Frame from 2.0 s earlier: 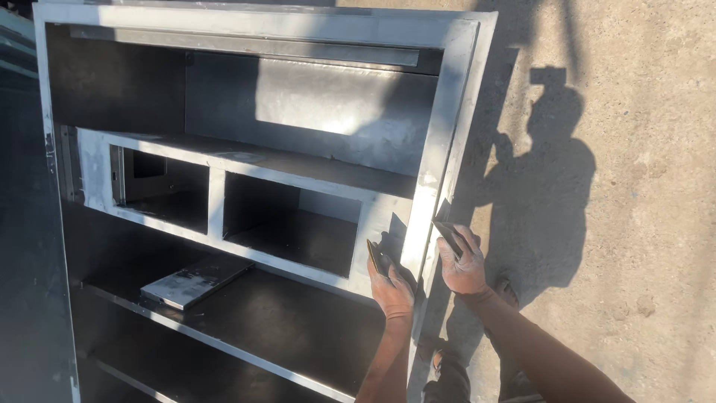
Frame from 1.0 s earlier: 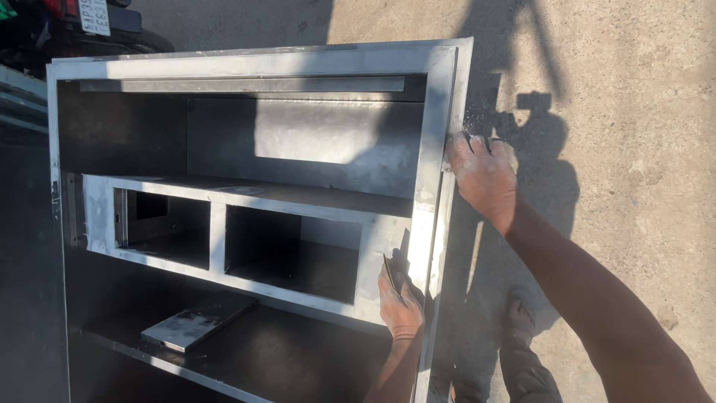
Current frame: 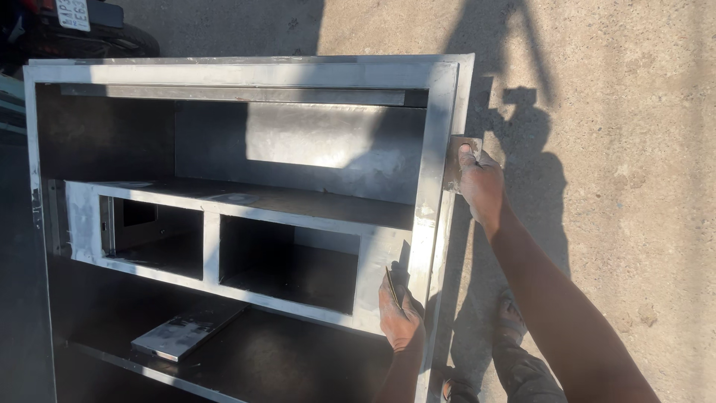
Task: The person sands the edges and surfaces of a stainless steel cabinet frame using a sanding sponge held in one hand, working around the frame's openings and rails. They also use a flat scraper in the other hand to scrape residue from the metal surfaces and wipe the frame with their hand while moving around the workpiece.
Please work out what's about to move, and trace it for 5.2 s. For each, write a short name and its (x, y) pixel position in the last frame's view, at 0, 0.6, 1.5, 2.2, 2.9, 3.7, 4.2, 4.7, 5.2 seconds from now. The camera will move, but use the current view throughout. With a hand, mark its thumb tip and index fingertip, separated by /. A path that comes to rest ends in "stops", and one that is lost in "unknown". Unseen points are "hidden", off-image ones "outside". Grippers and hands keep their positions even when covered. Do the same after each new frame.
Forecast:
black sanding pad with yellow edge: (393, 289) (393, 283) (398, 280) (400, 281) (367, 377) (398, 380) (396, 370) (407, 366) (407, 365)
flat grey metal scraper: (461, 161) (483, 124) (452, 209) (456, 200) (448, 259) (448, 295) (454, 251) (459, 202) (457, 197)
left hand: (403, 287)/(387, 265) (404, 284)/(386, 261) (409, 284)/(390, 263) (409, 284)/(387, 261) (372, 353)/(367, 329) (389, 363)/(378, 345) (394, 352)/(371, 339) (412, 351)/(389, 331) (401, 359)/(387, 331)
right hand: (466, 145)/(455, 147) (471, 155)/(474, 139) (460, 201)/(454, 184) (456, 196)/(451, 182) (457, 272)/(451, 242) (461, 294)/(452, 270) (456, 217)/(464, 217) (472, 204)/(453, 185) (464, 217)/(452, 194)

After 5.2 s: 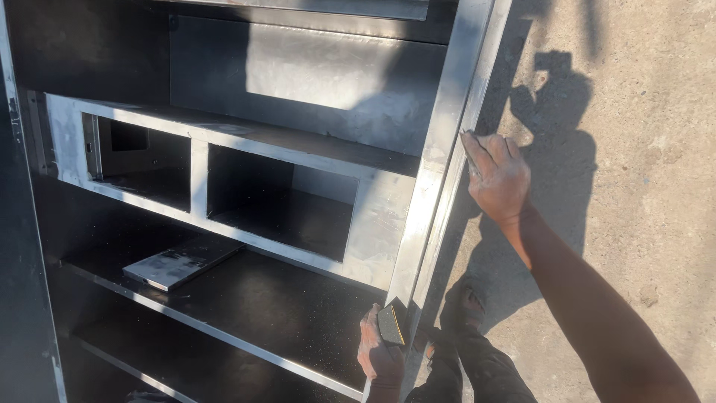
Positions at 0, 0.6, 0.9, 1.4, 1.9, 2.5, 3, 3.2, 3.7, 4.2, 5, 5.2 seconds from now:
black sanding pad with yellow edge: (390, 325) (367, 348) (338, 373) (374, 371) (371, 376) (373, 373) (381, 364) (379, 365) (369, 375) (370, 378) outside outside
flat grey metal scraper: (469, 152) (442, 231) (413, 336) (410, 340) (435, 261) (454, 214) (430, 288) (416, 319) (427, 265) (437, 233) (418, 310) (413, 331)
left hand: (385, 318)/(373, 289) (375, 328)/(359, 299) (350, 361)/(338, 336) (377, 366)/(364, 343) (367, 373)/(357, 348) (371, 368)/(357, 343) (384, 371)/(367, 344) (381, 366)/(364, 341) (369, 369)/(352, 342) (374, 372)/(358, 344) outside/(337, 397) outside/(350, 381)
right hand: (473, 176)/(463, 148) (452, 244)/(439, 218) (423, 323)/(416, 295) (421, 331)/(419, 308) (449, 272)/(432, 241) (457, 280)/(447, 254) (443, 297)/(435, 282) (425, 335)/(415, 311) (440, 279)/(436, 244) (444, 258)/(447, 241) (417, 307)/(408, 285) (407, 333)/(393, 321)

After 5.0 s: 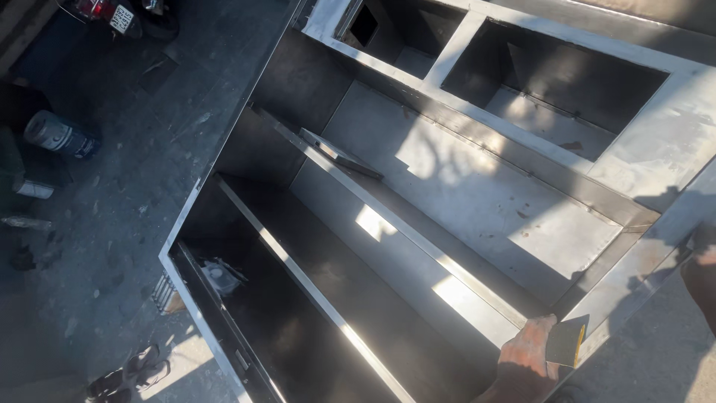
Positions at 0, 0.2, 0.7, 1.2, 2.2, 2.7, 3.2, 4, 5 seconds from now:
black sanding pad with yellow edge: (565, 344) (559, 339) (552, 340) (563, 345) (514, 365) (511, 376) (521, 368) outside outside
flat grey metal scraper: (684, 254) (664, 276) (699, 236) outside (600, 335) (661, 281) outside hidden outside
left hand: (569, 336)/(559, 296) (568, 337)/(556, 299) (568, 329)/(559, 292) (566, 335)/(564, 297) (514, 363)/(515, 336) (516, 359)/(512, 334) (529, 351)/(527, 324) outside/(446, 389) outside/(450, 397)
right hand: (661, 262)/(663, 230) (644, 282)/(640, 256) outside outside (609, 339)/(618, 314) (678, 274)/(684, 253) outside unknown

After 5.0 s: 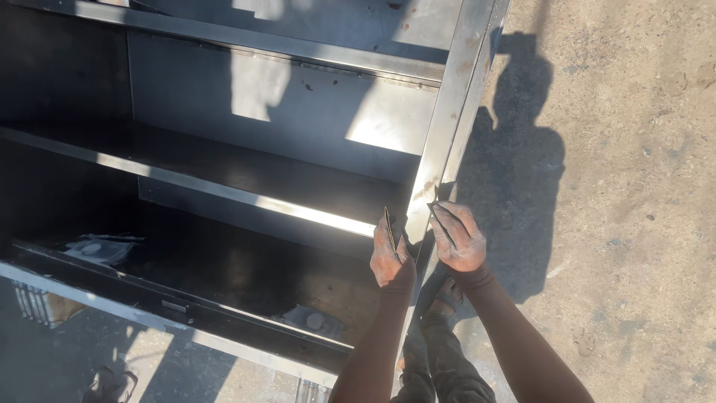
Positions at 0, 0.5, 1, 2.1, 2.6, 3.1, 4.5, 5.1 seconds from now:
black sanding pad with yellow edge: (389, 229) (394, 225) (334, 249) (322, 335) (331, 333) (331, 331) (337, 332) (332, 329)
flat grey metal scraper: (441, 224) (433, 191) (424, 157) (433, 287) (371, 397) (447, 238) (422, 293) outside
left hand: (404, 211)/(384, 186) (401, 205)/(385, 176) (327, 224)/(334, 205) (332, 335)/(313, 295) (336, 322)/(326, 300) (336, 331)/(322, 309) (336, 341)/(332, 312) (339, 329)/(325, 309)
right hand: (436, 209)/(439, 196) (437, 183)/(432, 168) (428, 174)/(418, 155) (426, 267)/(445, 265) (386, 381)/(380, 369) (448, 260)/(446, 236) (413, 287)/(403, 267) outside/(390, 391)

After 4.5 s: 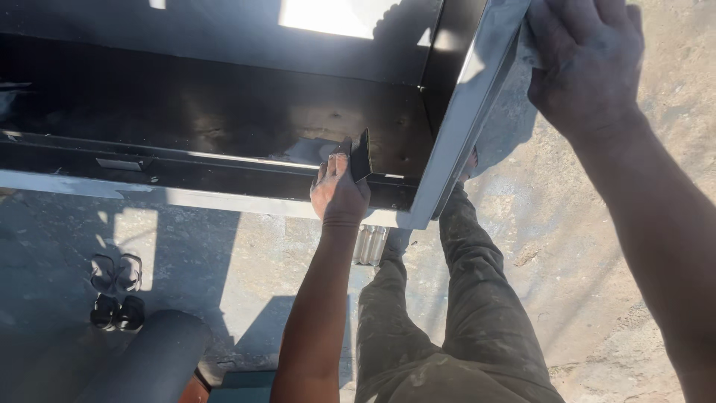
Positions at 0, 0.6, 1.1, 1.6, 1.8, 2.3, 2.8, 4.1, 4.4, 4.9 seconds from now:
black sanding pad with yellow edge: (360, 156) (358, 149) (356, 147) (358, 150) (363, 148) (362, 154) (365, 161) (143, 167) (153, 156) (191, 135)
flat grey metal scraper: (528, 45) (446, 238) (451, 193) outside (432, 245) outside hidden (322, 173) (359, 178) (389, 185)
left hand: (360, 168)/(348, 131) (368, 147)/(343, 121) (365, 149)/(340, 126) (364, 152)/(345, 125) (369, 157)/(347, 129) (369, 159)/(338, 102) (372, 163)/(330, 94) (130, 139)/(143, 97) (164, 130)/(133, 95) (201, 133)/(169, 94)
right hand: (506, 41)/outside (445, 238)/(441, 211) (451, 166)/(454, 138) (503, 34)/outside (441, 259)/(415, 221) (479, 7)/(487, 46) outside (288, 175)/(319, 142) (332, 167)/(356, 168) (356, 172)/(379, 187)

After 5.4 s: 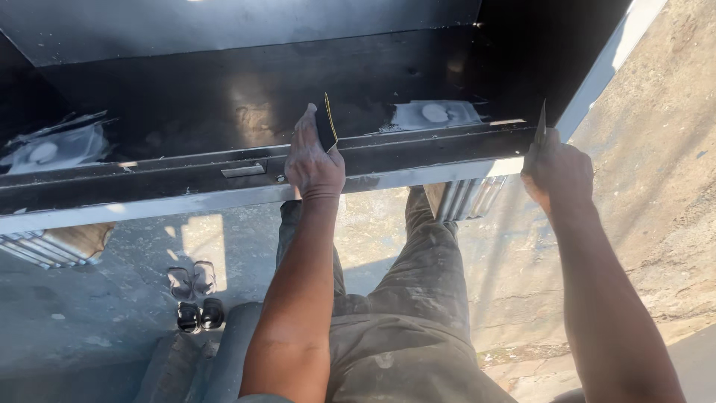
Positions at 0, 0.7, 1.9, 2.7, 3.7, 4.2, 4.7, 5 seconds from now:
black sanding pad with yellow edge: (326, 122) (310, 118) (506, 144) (506, 150) (506, 148) (509, 144) (519, 143) (518, 146)
flat grey metal scraper: (540, 127) (463, 235) (480, 196) (465, 201) (503, 205) (452, 229) (441, 207) (447, 215)
left hand: (330, 124)/(306, 87) (326, 106)/(313, 87) (530, 142)/(535, 105) (531, 144)/(534, 103) (522, 146)/(536, 102) (547, 135)/(539, 104) (563, 137)/(548, 109) (557, 141)/(550, 108)
right hand: (491, 112)/(497, 113) (478, 218)/(471, 211) (487, 184)/(483, 175) (476, 182)/(473, 174) (516, 188)/(520, 182) (465, 196)/(470, 185) (453, 183)/(451, 176) (468, 198)/(466, 191)

